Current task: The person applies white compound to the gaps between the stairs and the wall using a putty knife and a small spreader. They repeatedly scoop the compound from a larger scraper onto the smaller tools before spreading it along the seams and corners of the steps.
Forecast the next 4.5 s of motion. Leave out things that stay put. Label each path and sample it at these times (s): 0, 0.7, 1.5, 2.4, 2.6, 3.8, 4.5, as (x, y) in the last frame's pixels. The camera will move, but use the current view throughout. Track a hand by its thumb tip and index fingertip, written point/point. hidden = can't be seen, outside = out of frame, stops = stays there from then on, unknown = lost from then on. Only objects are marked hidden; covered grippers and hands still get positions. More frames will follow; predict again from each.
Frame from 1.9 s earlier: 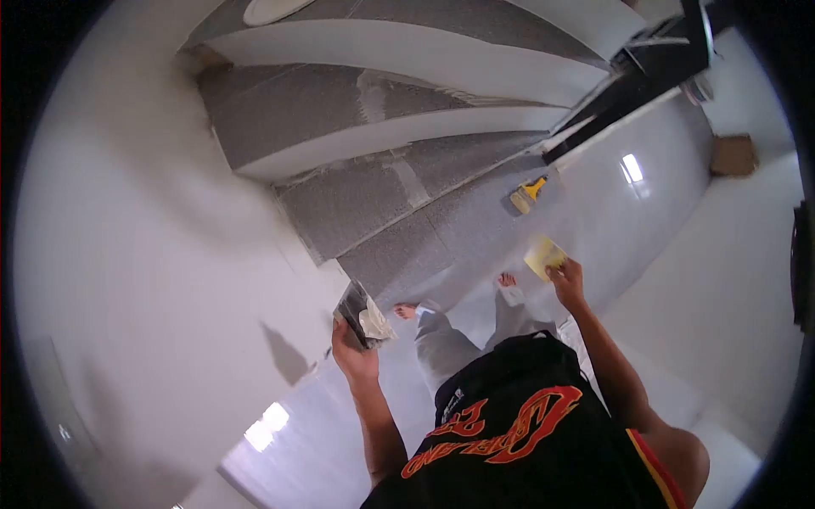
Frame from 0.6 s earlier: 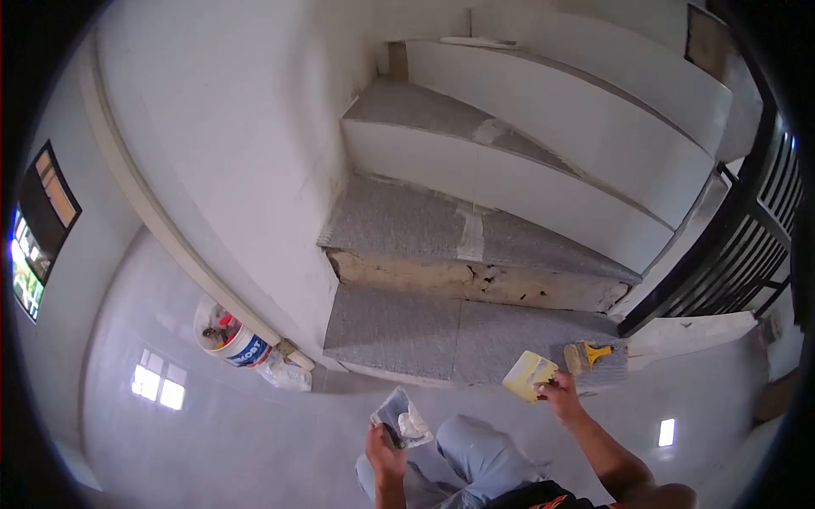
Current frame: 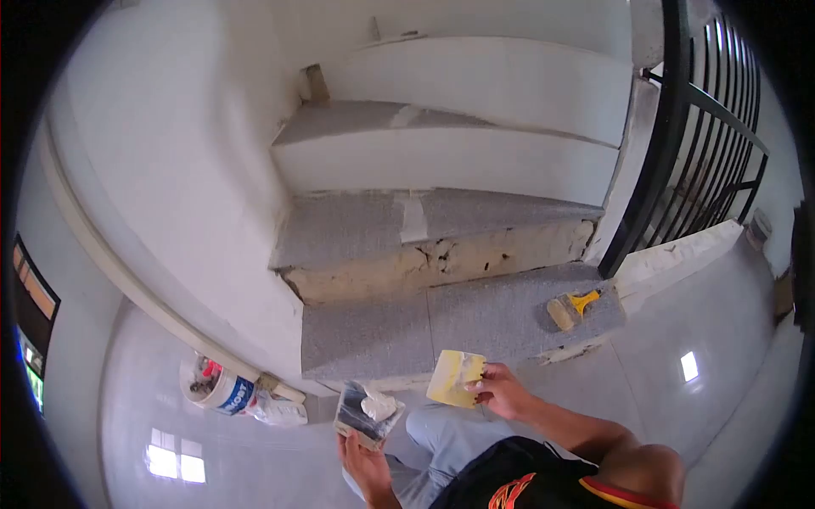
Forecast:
wide metal scraper: (368, 414) (328, 359) (370, 415) (378, 396) (362, 397) (355, 405) (360, 407)
yellow plastic spreader: (456, 378) (410, 365) (399, 390) (407, 391) (411, 364) (438, 189) (450, 197)
left hand: (348, 430)/(345, 415) (312, 377)/(311, 365) (361, 426)/(360, 414) (361, 398)/(368, 391) (351, 412)/(345, 402) (340, 413)/(342, 402) (344, 416)/(345, 402)
right hand: (470, 380)/(461, 371) (420, 365)/(415, 356) (409, 401)/(402, 390) (427, 393)/(402, 396) (432, 353)/(410, 352) (441, 188)/(444, 180) (454, 192)/(455, 184)

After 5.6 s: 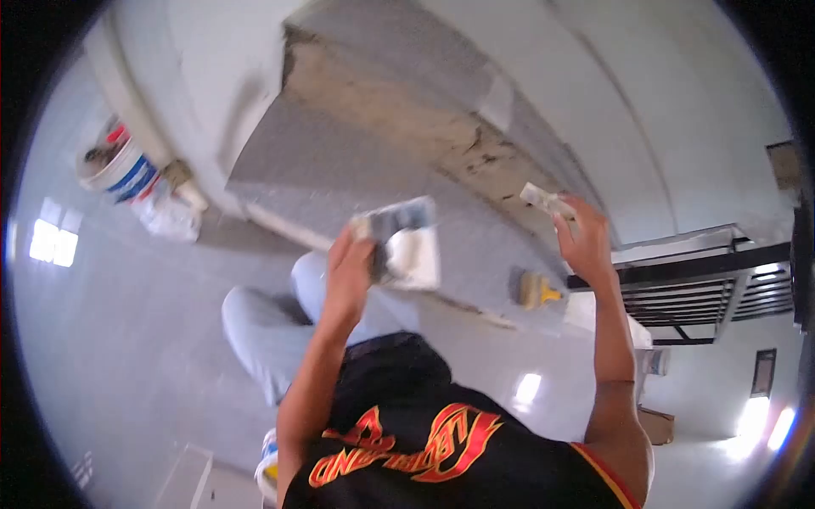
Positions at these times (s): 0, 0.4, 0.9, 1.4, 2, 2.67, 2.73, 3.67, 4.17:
wide metal scraper: (397, 243) (422, 237) (371, 232) (351, 237) (347, 242) (400, 262) (416, 260) (387, 235) (382, 244)
yellow plastic spreader: (545, 201) (468, 260) (580, 147) (558, 136) (574, 163) (544, 222) (521, 245) (560, 207) (591, 171)
left hand: (363, 248)/(366, 229) (405, 230)/(413, 219) (351, 240)/(356, 230) (324, 239)/(330, 223) (320, 244)/(326, 224) (372, 255)/(382, 245) (389, 256)/(400, 247) (372, 240)/(376, 229) (360, 245)/(369, 233)
right hand: (560, 215)/(557, 198) (500, 271)/(474, 262) (586, 151)/(587, 146) (558, 141)/(563, 138) (579, 170)/(583, 165) (559, 233)/(556, 219) (534, 259)/(529, 241) (580, 223)/(575, 212) (596, 181)/(599, 176)

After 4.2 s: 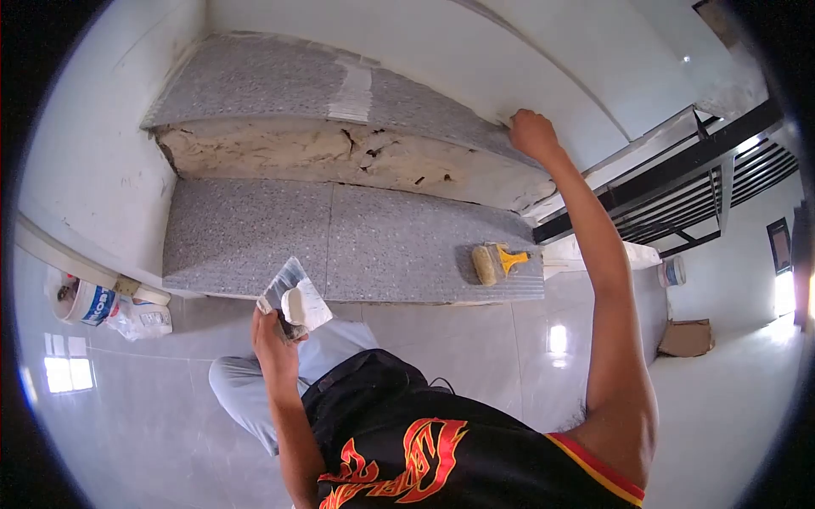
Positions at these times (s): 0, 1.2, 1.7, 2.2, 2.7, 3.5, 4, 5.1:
wide metal scraper: (293, 300) (310, 292) (296, 308) (286, 316) (297, 318) (294, 315) (355, 294) (271, 303)
yellow plastic spreader: (508, 122) (438, 235) (520, 149) (544, 148) (536, 158) (552, 177) (490, 230) (382, 70)
left hand: (271, 310)/(278, 294) (278, 298)/(281, 286) (268, 311)/(274, 294) (264, 324)/(261, 304) (277, 329)/(276, 314) (264, 320)/(269, 300) (323, 299)/(330, 288) (246, 315)/(256, 296)
right hand: (517, 130)/(520, 123) (477, 226)/(457, 219) (530, 156)/(531, 148) (549, 154)/(549, 141) (545, 168)/(546, 163) (557, 185)/(558, 181) (506, 238)/(504, 217) (407, 63)/(388, 61)

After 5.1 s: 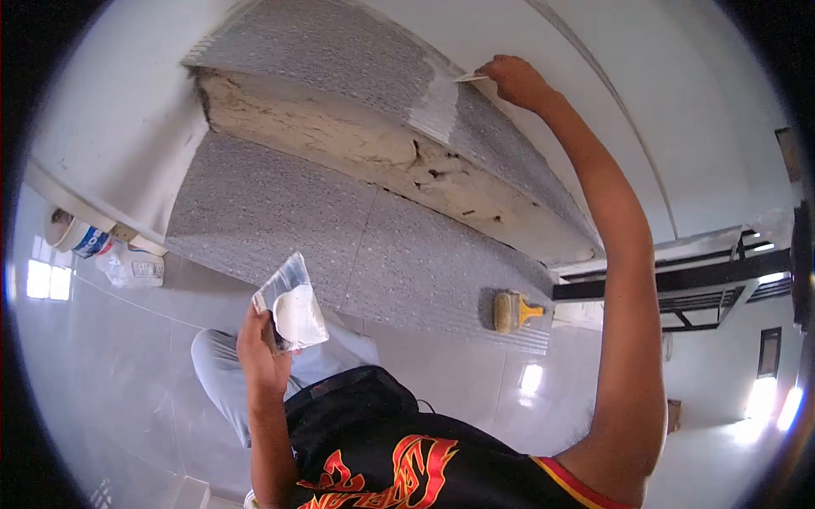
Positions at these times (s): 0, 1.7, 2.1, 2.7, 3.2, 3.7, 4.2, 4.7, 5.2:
wide metal scraper: (290, 304) (420, 290) (400, 307) (383, 298) (399, 306) (457, 303) (441, 282) (425, 292) (454, 305)
yellow plastic spreader: (472, 78) (546, 275) (585, 190) (598, 222) (603, 234) (519, 310) (557, 293) (616, 236) (591, 263)
left hand: (260, 312)/(275, 291) (399, 303)/(404, 286) (370, 305)/(388, 292) (353, 296)/(367, 276) (369, 302)/(386, 286) (430, 295)/(444, 292) (415, 268)/(427, 265) (401, 281)/(414, 273) (429, 291)/(442, 283)
right hand: (501, 80)/(482, 70) (558, 298)/(556, 276) (601, 201)/(600, 195) (612, 230)/(608, 221) (619, 243)/(617, 233) (529, 335)/(521, 317) (577, 305)/(573, 291) (618, 248)/(621, 242) (606, 284)/(608, 268)

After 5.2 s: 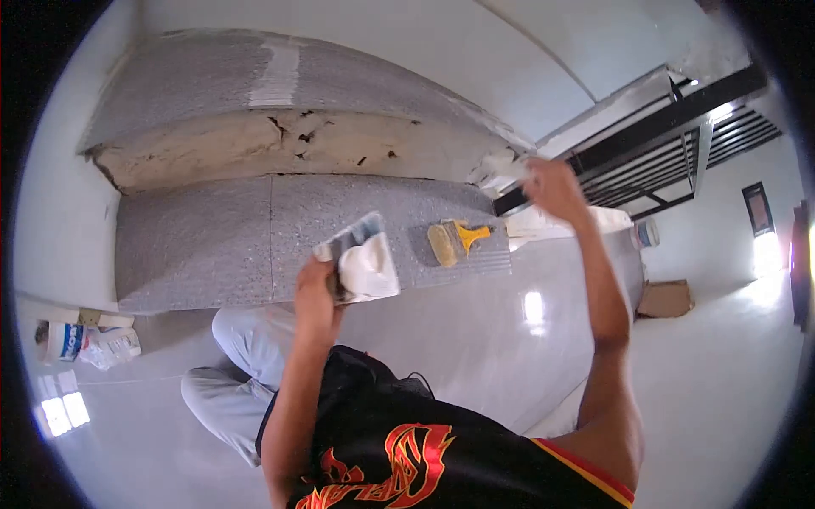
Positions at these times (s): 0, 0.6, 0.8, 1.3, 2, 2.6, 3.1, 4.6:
wide metal scraper: (358, 261) (294, 262) (282, 271) (299, 278) (238, 282) (261, 261) (235, 242) (224, 231)
yellow plastic spreader: (506, 167) (487, 117) (505, 123) (531, 154) (423, 250) (412, 256) stops
left hand: (324, 256)/(339, 245) (268, 265)/(283, 249) (273, 285)/(273, 269) (262, 281)/(277, 268) (216, 294)/(225, 283) (238, 271)/(251, 263) (214, 253)/(226, 246) (197, 235)/(215, 225)
right hand: (530, 180)/(526, 164) (513, 117)/(494, 106) (529, 126)/(512, 115) (551, 168)/(540, 155) (432, 258)/(431, 251) (542, 150)/(554, 151) (544, 125)/(560, 133) (278, 274)/(228, 164)

